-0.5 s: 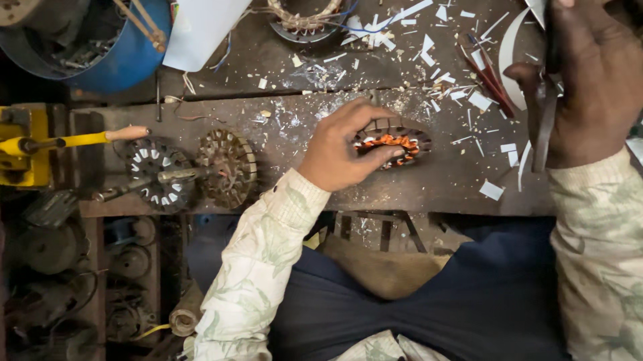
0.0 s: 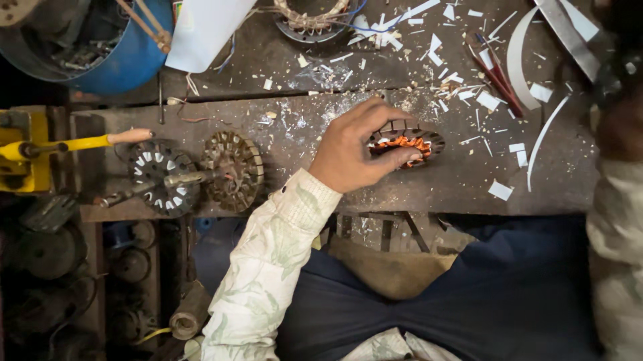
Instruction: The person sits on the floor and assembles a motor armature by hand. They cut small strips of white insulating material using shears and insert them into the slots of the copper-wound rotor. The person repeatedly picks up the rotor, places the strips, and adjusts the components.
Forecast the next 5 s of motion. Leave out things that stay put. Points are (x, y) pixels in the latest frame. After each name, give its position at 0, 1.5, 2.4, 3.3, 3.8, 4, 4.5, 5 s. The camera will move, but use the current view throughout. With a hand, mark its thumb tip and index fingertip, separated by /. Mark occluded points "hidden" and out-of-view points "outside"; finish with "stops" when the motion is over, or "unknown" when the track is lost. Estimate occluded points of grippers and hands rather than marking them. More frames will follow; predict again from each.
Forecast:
copper-wound rotor with shaft: (406, 144) (418, 148) (425, 154) (424, 149) (423, 150) (420, 151) (404, 178) (402, 193)
large dark metal shears: hidden (591, 115) (584, 103) (589, 130) (592, 127) (593, 124) (586, 175) (554, 237)
left hand: (412, 156)/(405, 116) (431, 161)/(418, 129) (437, 167)/(429, 139) (436, 161)/(424, 132) (434, 163)/(423, 134) (432, 171)/(421, 136) (411, 194)/(406, 170) (402, 225)/(393, 195)
right hand: (591, 74)/(613, 40) (622, 125)/(592, 120) (616, 101)/(575, 95) (616, 138)/(592, 122) (636, 124)/(593, 124) (629, 119)/(618, 103) (618, 186)/(600, 168) (590, 239)/(560, 227)

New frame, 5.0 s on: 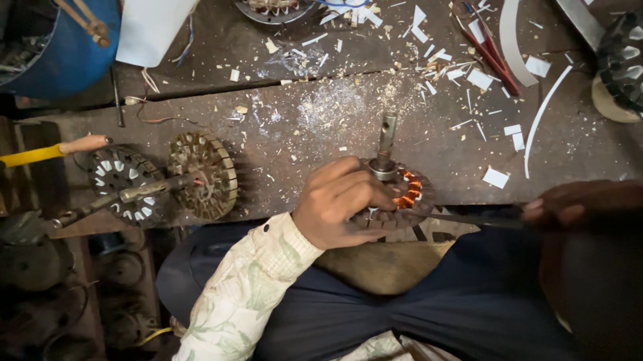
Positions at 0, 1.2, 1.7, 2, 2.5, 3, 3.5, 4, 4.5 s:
copper-wound rotor with shaft: (390, 197) (390, 190) (387, 185) (388, 169) (392, 157) stops
large dark metal shears: (558, 226) (524, 245) (546, 213) (580, 198) (613, 159) (633, 166) (639, 189) (634, 173) (628, 144)
left hand: (392, 231)/(379, 201) (399, 212)/(383, 190) (395, 200)/(384, 174) (396, 185)/(394, 150) (395, 172)/(395, 139) (396, 174)/(392, 139) (395, 172)/(392, 135) (393, 178)/(397, 141) (389, 178)/(394, 136)
right hand: (597, 225)/(564, 214) (616, 237)/(523, 230) (577, 218)/(535, 200) (599, 188)/(584, 181) (575, 161)/(591, 143) (566, 166)/(614, 138) (563, 171)/outside (573, 166)/outside (584, 149)/(635, 108)

